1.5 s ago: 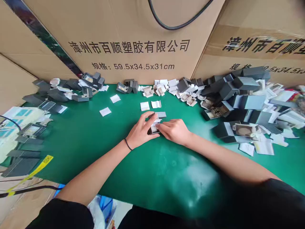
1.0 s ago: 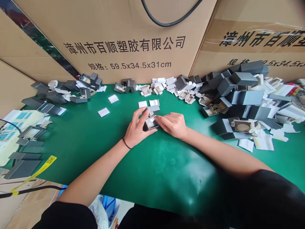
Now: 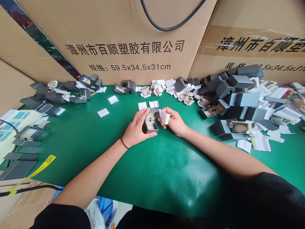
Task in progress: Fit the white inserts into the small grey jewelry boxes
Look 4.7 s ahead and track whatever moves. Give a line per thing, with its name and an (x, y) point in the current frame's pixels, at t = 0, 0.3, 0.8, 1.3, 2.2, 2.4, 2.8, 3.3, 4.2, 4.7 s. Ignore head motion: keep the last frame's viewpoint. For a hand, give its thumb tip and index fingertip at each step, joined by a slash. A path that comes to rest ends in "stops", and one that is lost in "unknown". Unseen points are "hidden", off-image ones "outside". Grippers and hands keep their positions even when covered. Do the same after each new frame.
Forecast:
small grey hinged jewelry box: (152, 122) (153, 122) (151, 126) (144, 126) (150, 127) stops
white creased liner card: (164, 117) (154, 123) (151, 125) (154, 129) (149, 127) (149, 127) (148, 127) (147, 124) (149, 128) (148, 130)
left hand: (155, 134)/(149, 108) (155, 135)/(154, 112) (150, 124)/(149, 122) (146, 118)/(151, 113) (152, 130)/(153, 117) (154, 131)/(153, 118) (154, 131)/(152, 119) (152, 130)/(151, 118) (147, 122)/(151, 117) (147, 122)/(151, 119)
right hand: (160, 116)/(162, 116) (159, 118)/(158, 119) (156, 122)/(154, 121) (157, 125)/(155, 125) (157, 123)/(151, 123) (155, 123)/(153, 124) (154, 124)/(154, 124) (151, 128)/(149, 122) (154, 126)/(151, 121) (152, 129)/(146, 124)

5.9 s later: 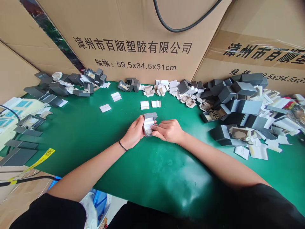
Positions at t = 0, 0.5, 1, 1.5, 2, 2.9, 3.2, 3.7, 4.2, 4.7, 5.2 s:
small grey hinged jewelry box: (150, 124) (150, 124) (151, 125) (150, 124) (150, 123) (148, 124) (133, 116) (133, 115) (138, 118) (143, 120) (142, 120)
white creased liner card: (149, 123) (149, 124) (149, 123) (149, 124) (148, 124) (146, 124) (132, 116) (132, 115) (137, 117) (142, 120) (142, 119)
white folded liner card: hidden hidden hidden hidden hidden hidden hidden hidden (151, 98) (154, 114) (157, 114)
left hand: (144, 114)/(152, 115) (144, 115)/(152, 115) (144, 116)/(151, 116) (143, 116)/(151, 116) (143, 115)/(152, 116) (143, 114)/(152, 117) (125, 105)/(138, 108) (126, 105)/(138, 108) (129, 109)/(142, 109) (135, 111)/(148, 110) (135, 112)/(146, 111)
right hand: (152, 134)/(154, 130) (150, 134)/(148, 129) (150, 133)/(146, 129) (153, 129)/(153, 128) (151, 128)/(149, 120) (152, 127)/(148, 120) (160, 117)/(156, 113) (156, 87)/(157, 85) (154, 93)/(153, 95) (155, 116)/(155, 103) (157, 113)/(157, 112)

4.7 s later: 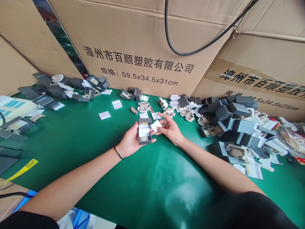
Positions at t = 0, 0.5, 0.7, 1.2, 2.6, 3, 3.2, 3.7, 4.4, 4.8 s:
small grey hinged jewelry box: (145, 132) (144, 131) (146, 131) (150, 131) (150, 131) (151, 130) (149, 131) (145, 133) (141, 134) (139, 127)
white folded liner card: (156, 126) (159, 126) (161, 122) (157, 128) (150, 129) (150, 126) (148, 127) (146, 134) (141, 133) (137, 124)
left hand: (138, 122)/(150, 122) (138, 122)/(149, 123) (139, 124)/(150, 124) (143, 122)/(153, 122) (145, 125)/(152, 125) (145, 126)/(151, 123) (144, 128)/(149, 123) (144, 136)/(146, 122) (142, 132)/(142, 119) (135, 122)/(130, 108)
right hand: (157, 129)/(157, 115) (159, 126)/(159, 124) (162, 124)/(163, 114) (160, 127)/(157, 125) (158, 127)/(151, 123) (160, 129)/(151, 122) (158, 132)/(150, 123) (153, 136)/(144, 130) (157, 134)/(150, 135) (163, 125)/(157, 124)

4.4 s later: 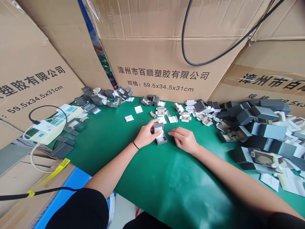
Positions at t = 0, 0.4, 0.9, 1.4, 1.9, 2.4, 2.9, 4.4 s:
small grey hinged jewelry box: (160, 134) (158, 127) stops
white folded liner card: (160, 133) (157, 124) stops
white folded tray insert with flaps: (185, 117) (185, 117) (185, 117) (186, 118) (189, 132) (195, 129) (194, 127) (196, 135)
left hand: (161, 131)/(161, 120) (156, 122)/(151, 110) (147, 119)/(140, 126) (179, 158)/(165, 163) (180, 138)/(180, 133) (193, 131)/(192, 123) (192, 130)/(189, 123) (192, 131)/(191, 131)
right hand: (175, 134)/(168, 134) (180, 126)/(174, 125) (189, 114)/(189, 104) (190, 117)/(191, 112) (194, 134)/(192, 125) (198, 132)/(199, 129) (198, 132)/(196, 130) (197, 135)/(194, 132)

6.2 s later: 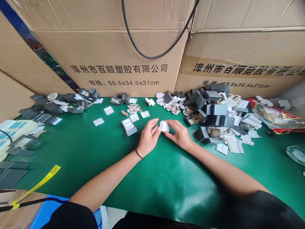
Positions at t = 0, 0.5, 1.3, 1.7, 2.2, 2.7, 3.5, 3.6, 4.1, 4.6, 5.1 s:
small grey hinged jewelry box: (129, 127) (129, 127) (128, 133) (121, 131) (121, 131) (121, 131) (128, 137) (132, 136) (138, 136) stops
white folded liner card: (128, 125) (128, 125) (125, 130) (122, 130) (122, 130) (124, 132) (127, 135) (131, 135) (138, 138) hidden hidden
white folded tray insert with flaps: (164, 127) (166, 124) (165, 123) (151, 136) (151, 136) (153, 135) (159, 128) (159, 129) (152, 135) (146, 134) (148, 134)
left hand: (162, 128)/(160, 120) (124, 123)/(124, 113) (131, 133)/(131, 120) (148, 142)/(150, 138) (148, 142)/(148, 142) (148, 142)/(150, 138) (128, 140)/(133, 126) (130, 140)/(134, 125) (140, 143)/(136, 117) (143, 143)/(136, 116) (144, 144)/(136, 116)
right hand: (166, 132)/(163, 122) (165, 130)/(164, 120) (166, 127)/(163, 121) (154, 138)/(148, 136) (155, 138)/(148, 136) (156, 137)/(150, 135) (162, 129)/(157, 126) (162, 130)/(157, 125) (152, 141)/(151, 130) (146, 140)/(143, 131) (146, 140)/(144, 128)

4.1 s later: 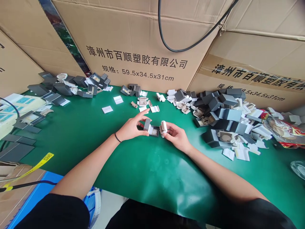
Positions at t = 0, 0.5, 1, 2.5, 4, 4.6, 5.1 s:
white folded tray insert with flaps: (163, 128) (157, 127) (158, 127) (156, 128) (154, 129) hidden hidden
right hand: (164, 134)/(162, 124) (157, 134)/(154, 124) (155, 133)/(155, 121) (160, 138)/(158, 136) (155, 133)/(151, 131) (154, 133)/(150, 135) (153, 134)/(149, 135)

